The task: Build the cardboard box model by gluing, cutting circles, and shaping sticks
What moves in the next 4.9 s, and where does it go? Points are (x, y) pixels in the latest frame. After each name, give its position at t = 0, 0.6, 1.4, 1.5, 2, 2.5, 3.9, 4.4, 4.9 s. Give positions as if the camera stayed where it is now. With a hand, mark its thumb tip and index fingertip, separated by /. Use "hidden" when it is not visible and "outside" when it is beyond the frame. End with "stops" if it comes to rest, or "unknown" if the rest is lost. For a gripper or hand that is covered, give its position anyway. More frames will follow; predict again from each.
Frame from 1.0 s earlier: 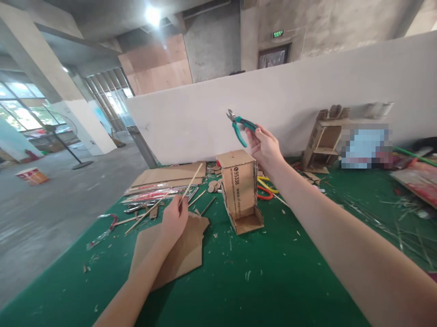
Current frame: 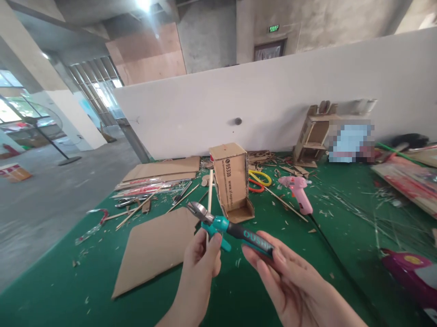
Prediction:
teal cutting pliers: (225, 229) (252, 229) (249, 223) (246, 222) (241, 222) (238, 223) (237, 222) (237, 221) (237, 229)
long wooden stick: (210, 200) (225, 196) (224, 213) (221, 213) (217, 211) (217, 211) (218, 213) (215, 210) (217, 208)
left hand: (220, 231)/(218, 242) (222, 222)/(225, 222) (212, 229)/(217, 231) (209, 229)/(214, 229) (206, 223)/(211, 226) (203, 224)/(206, 225) (196, 229)/(204, 227) (198, 222)/(198, 221) (189, 216)/(200, 220)
right hand: (272, 251)/(259, 236) (263, 266)/(237, 226) (261, 251)/(241, 216) (258, 251)/(239, 217) (254, 252)/(234, 217) (250, 252)/(230, 217) (238, 239)/(231, 232) (236, 238)/(236, 240) (236, 238)/(234, 247)

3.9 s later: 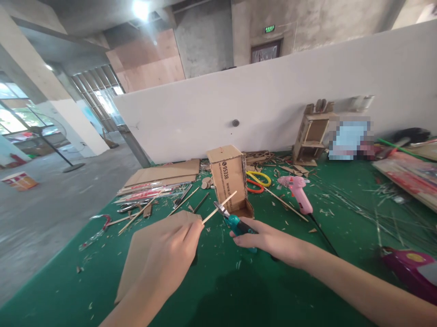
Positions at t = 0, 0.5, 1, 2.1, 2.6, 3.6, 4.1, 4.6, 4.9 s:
teal cutting pliers: (234, 223) (234, 223) (233, 230) (241, 232) (248, 230) (264, 198) (270, 201) stops
long wooden stick: (210, 215) (209, 213) (212, 210) hidden (194, 193) (182, 201) stops
short wooden stick piece: hidden hidden hidden (314, 303) (314, 303) (314, 303) (314, 303) (269, 255) (248, 234)
left hand: (194, 232)/(202, 229) (196, 224)/(197, 224) (188, 219)/(199, 222) (205, 212)/(207, 221) (185, 202)/(185, 205) (179, 189)/(181, 188) (182, 201)/(181, 199) (199, 197)/(196, 179) (233, 195)/(223, 170)
right hand: (235, 241)/(229, 234) (234, 239)/(235, 241) (234, 240)/(232, 248) (233, 230)/(237, 247) (246, 241)/(237, 235) (256, 203)/(265, 188) (278, 261)/(275, 250) (279, 254)/(279, 265) (255, 235)/(246, 234)

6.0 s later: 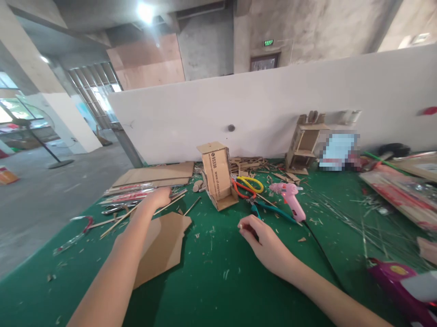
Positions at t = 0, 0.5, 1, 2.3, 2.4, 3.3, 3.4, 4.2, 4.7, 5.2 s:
short wooden stick piece: (247, 228) (239, 235) (238, 230) (231, 235) (232, 234) (225, 231) (223, 225) (220, 222) (222, 223) (224, 223)
slim metal utility knife: hidden (175, 181) (168, 177) (264, 207) (261, 209) (237, 229) (239, 228) (234, 232) (237, 227) (235, 232)
left hand: (173, 198)/(173, 193) (166, 187)/(167, 188) (162, 189)/(159, 191) (227, 232)/(230, 235) (229, 229)/(230, 233) (227, 222)/(226, 217) (225, 217)/(225, 214) (223, 214)/(225, 212) (225, 215)/(225, 213) (227, 217)/(228, 214)
right hand: (244, 228)/(241, 232) (240, 232)/(239, 235) (241, 235)/(240, 236) (260, 211)/(251, 218) (260, 212)/(250, 217) (249, 235)/(239, 231) (254, 235)/(238, 226) (260, 244)/(237, 227) (251, 232)/(251, 236) (248, 234)/(248, 236)

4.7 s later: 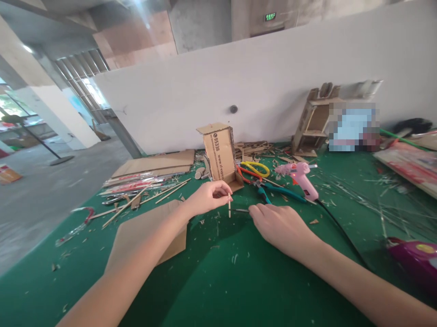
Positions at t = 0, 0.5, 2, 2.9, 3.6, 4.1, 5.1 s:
teal cutting pliers: (268, 189) (268, 189) (268, 189) (268, 189) (267, 188) (252, 168) (252, 171)
short wooden stick piece: (229, 206) (231, 206) (229, 206) (227, 209) (226, 208) (226, 207) (212, 210)
slim metal utility knife: (244, 211) (242, 216) (241, 216) (241, 210) (259, 201) (247, 170) (248, 220)
flat notched cardboard sheet: (148, 237) (148, 237) (148, 237) (148, 237) (148, 237) (148, 237) (132, 240)
left hand: (232, 199)/(231, 197) (234, 200)/(234, 198) (229, 200)/(232, 198) (231, 200)/(230, 198) (229, 199)/(229, 198) (228, 199)/(226, 195) (211, 202)/(208, 199)
right hand: (260, 215)/(259, 219) (257, 217)/(256, 220) (248, 217)/(255, 220) (247, 214)/(256, 217) (269, 207)/(272, 205) (252, 177)/(255, 174) (257, 222)/(252, 222)

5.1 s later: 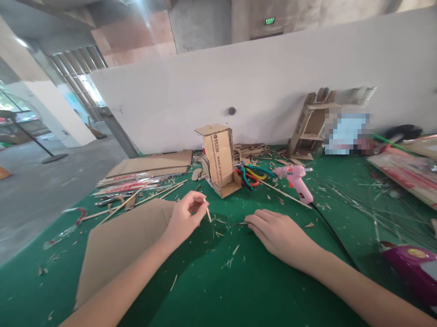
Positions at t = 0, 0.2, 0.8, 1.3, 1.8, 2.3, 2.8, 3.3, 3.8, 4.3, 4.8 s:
short wooden stick piece: (208, 213) (202, 203) (233, 220) stops
left hand: (206, 205)/(204, 202) (203, 195)/(201, 191) (234, 208)/(233, 205) (235, 207)/(235, 204) (235, 206)/(234, 204) (234, 206)/(232, 204) (235, 207)/(233, 204) (234, 206)/(231, 203) (234, 206)/(231, 203) (236, 207)/(231, 204) (241, 208)/(232, 204)
right hand: (253, 226)/(248, 225) (251, 225)/(250, 227) (246, 217)/(252, 222) (245, 220)/(254, 223) (244, 221)/(253, 223) (243, 225)/(252, 226) (244, 220)/(254, 223) (245, 220)/(256, 222) (245, 224)/(255, 226) (246, 225)/(256, 226) (247, 227)/(257, 227)

